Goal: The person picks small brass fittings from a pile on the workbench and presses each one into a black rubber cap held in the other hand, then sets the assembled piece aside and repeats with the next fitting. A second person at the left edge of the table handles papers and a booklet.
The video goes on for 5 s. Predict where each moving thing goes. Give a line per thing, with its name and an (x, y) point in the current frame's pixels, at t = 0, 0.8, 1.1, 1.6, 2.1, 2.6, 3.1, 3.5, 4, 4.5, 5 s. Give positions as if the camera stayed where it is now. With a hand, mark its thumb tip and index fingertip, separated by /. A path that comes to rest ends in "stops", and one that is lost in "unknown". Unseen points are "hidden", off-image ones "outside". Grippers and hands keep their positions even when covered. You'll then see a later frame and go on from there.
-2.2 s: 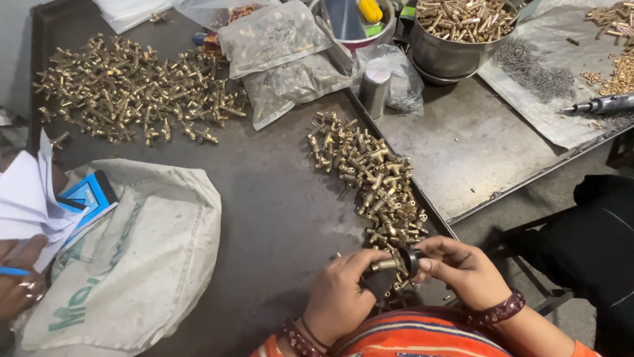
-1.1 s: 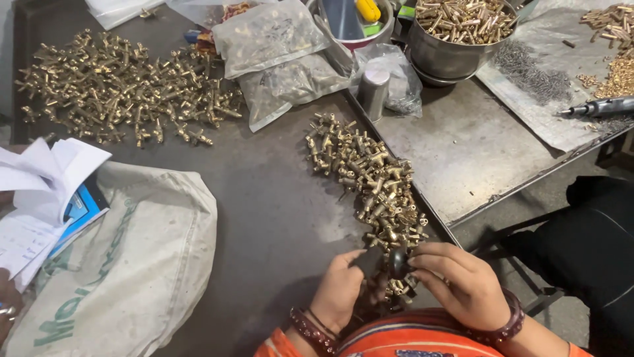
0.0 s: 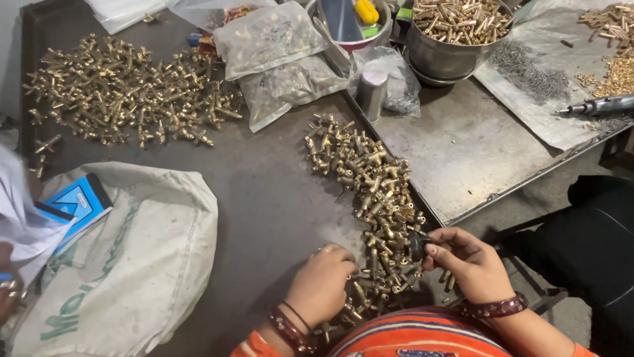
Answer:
black round rubber cap: (418, 246) (414, 250) (411, 251) (412, 257) (412, 258) (404, 257) (404, 258) (424, 243) (412, 253) (433, 252) (453, 258)
brass cross fitting: hidden (388, 249) (389, 246) (387, 256) (389, 257) (390, 263) (389, 257) (356, 256) (245, 126) stops
left hand: (339, 289)/(357, 279) (376, 258)/(379, 240) (374, 253)/(375, 238) (371, 274)/(384, 248) (375, 272)/(386, 250) (375, 263)/(386, 260) (368, 267)/(385, 246) (332, 253)/(347, 244) (354, 312)/(380, 299) (365, 333)/(390, 305) (352, 268)/(388, 258)
right hand: (434, 249)/(428, 240) (430, 255)/(424, 245) (429, 257)/(423, 247) (428, 260)/(422, 248) (428, 262)/(422, 251) (423, 270)/(421, 256) (423, 264)/(417, 252) (438, 246)/(433, 240) (428, 257)/(423, 249) (450, 255)/(443, 248) (471, 264)/(464, 259)

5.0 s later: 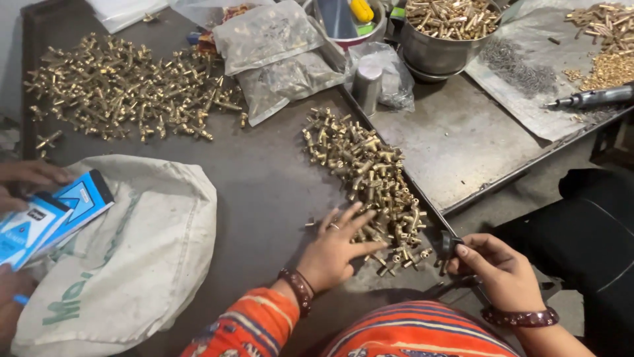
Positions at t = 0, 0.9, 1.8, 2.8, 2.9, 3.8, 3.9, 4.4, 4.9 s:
black round rubber cap: (448, 245) (416, 236) (423, 228) (418, 224) (416, 227) (419, 238) (422, 239) stops
brass cross fitting: hidden (367, 215) (405, 234) (264, 116) hidden hidden hidden hidden hidden
brass cross fitting: hidden hidden hidden hidden hidden (333, 222) (349, 221) (413, 233) (411, 245)
left hand: (351, 254)/(385, 243) (356, 217)/(364, 200) (387, 232)/(393, 226) (285, 174)/(277, 144) (307, 187)/(305, 158) (323, 241)/(321, 225) (339, 239)/(345, 220) (404, 243)/(403, 224) (413, 251)/(412, 235)
right hand: (464, 250)/(458, 245) (436, 238)/(428, 231) (444, 237)/(442, 223) (434, 227)/(428, 219) (432, 228)/(425, 220) (436, 239)/(428, 231) (438, 239)/(430, 232) (441, 243)/(431, 235) (441, 246)/(431, 238)

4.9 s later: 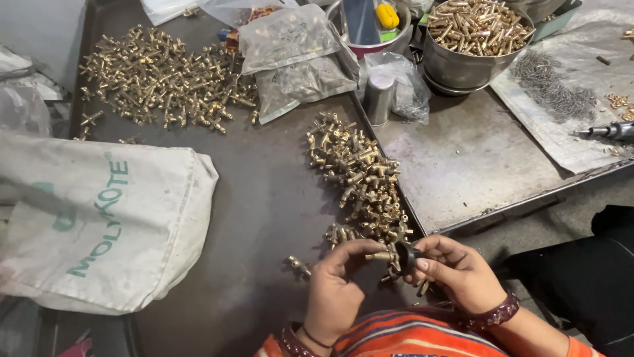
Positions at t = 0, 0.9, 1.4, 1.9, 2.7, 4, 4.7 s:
black round rubber cap: (405, 258) (405, 271) (415, 262) (412, 249) (412, 250) (417, 275) (410, 277)
brass cross fitting: (386, 257) (388, 270) (392, 258) (386, 259) hidden (172, 149) (172, 149)
brass cross fitting: (299, 267) (299, 267) (299, 267) (299, 267) (299, 272) (396, 269) (393, 271)
left hand: (378, 264)/(380, 247) (376, 256)/(386, 262) (389, 270)/(386, 240) (384, 268)/(375, 251) (287, 263)/(298, 246) (382, 281)/(390, 257) (381, 267)/(390, 283)
right hand: (423, 262)/(415, 253) (431, 283)/(423, 269) (431, 268)/(432, 254) (434, 256)/(432, 242) (428, 258)/(427, 245) (438, 283)/(430, 268) (430, 285)/(424, 272)

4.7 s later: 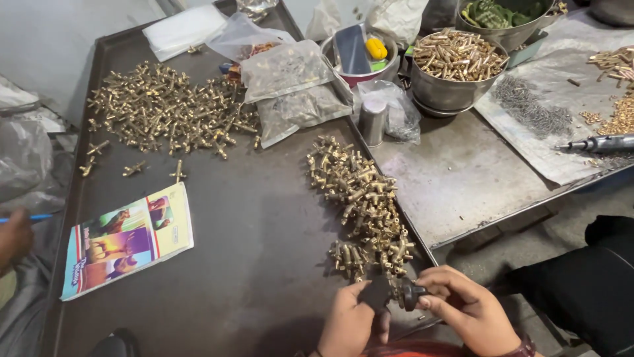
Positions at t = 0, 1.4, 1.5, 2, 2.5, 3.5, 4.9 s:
black round rubber cap: (409, 294) (427, 277) (423, 283) (428, 279) (422, 269) (414, 296) (402, 277)
brass cross fitting: (392, 288) (261, 153) hidden hidden hidden hidden hidden
brass cross fitting: hidden hidden hidden (330, 294) (325, 304) (392, 304) hidden
left hand: (381, 284)/(390, 301) (262, 216)/(257, 186) (275, 203)/(275, 183) (320, 308)/(332, 272) (319, 319)/(314, 284) (380, 328)/(387, 297) (239, 219)/(236, 198)
right hand: (429, 301)/(422, 288) (443, 283)/(437, 274) (439, 286)/(433, 276) (446, 284)/(440, 272) (438, 272)/(431, 261) (437, 299)/(426, 280) (418, 287)/(413, 277)

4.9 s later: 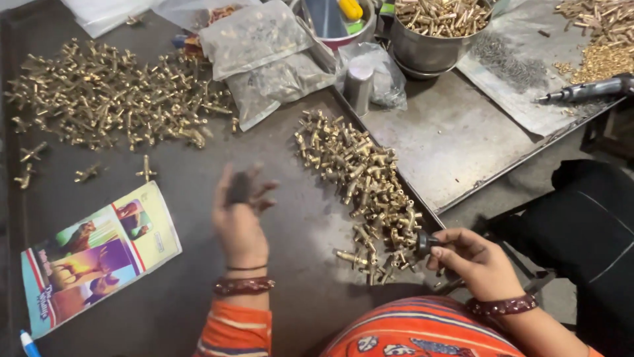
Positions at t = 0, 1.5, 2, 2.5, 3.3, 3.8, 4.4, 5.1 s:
black round rubber cap: (423, 243) (391, 255) (389, 224) (402, 236) (399, 240) (400, 223) (393, 230) (394, 231)
brass cross fitting: (351, 259) (374, 256) (379, 230) (385, 234) hidden hidden hidden hidden
left hand: (255, 192)/(249, 169) (360, 261)/(369, 255) (361, 233)/(378, 220) (351, 237)/(369, 218) (346, 176)/(352, 165) (355, 233)/(373, 210) (361, 244)/(377, 232) (361, 233)/(370, 210)
right hand: (440, 252)/(434, 243) (407, 265)/(404, 248) (404, 240)/(404, 223) (416, 232)/(412, 225) (412, 238)/(408, 234) (415, 227)/(410, 219) (408, 240)/(409, 223) (410, 234)/(405, 228)

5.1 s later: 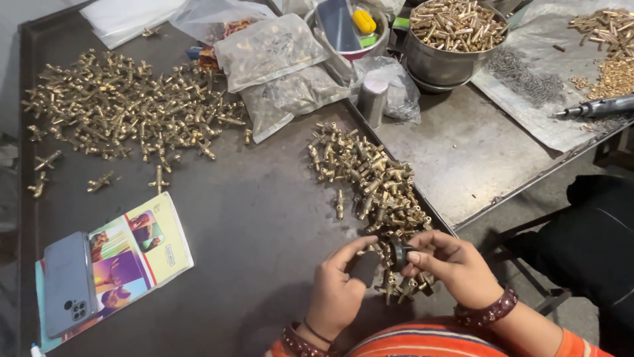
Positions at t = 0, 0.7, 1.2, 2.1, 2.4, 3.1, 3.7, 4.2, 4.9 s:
brass cross fitting: (340, 204) (340, 204) (383, 255) (386, 264) (388, 261) (248, 107) hidden hidden hidden
left hand: (365, 263)/(373, 238) (342, 218)/(332, 201) (368, 267)/(378, 246) (372, 259)/(380, 267) (371, 265)/(382, 245) (270, 166)/(262, 141) (327, 214)/(333, 189) (368, 259)/(375, 245) (370, 268)/(383, 256)
right hand: (415, 256)/(409, 250) (416, 260)/(411, 250) (419, 253)/(413, 237) (421, 272)/(418, 257) (414, 268)/(416, 253) (417, 259)/(413, 249) (414, 256)/(411, 247) (416, 257)/(411, 243) (415, 271)/(412, 255)

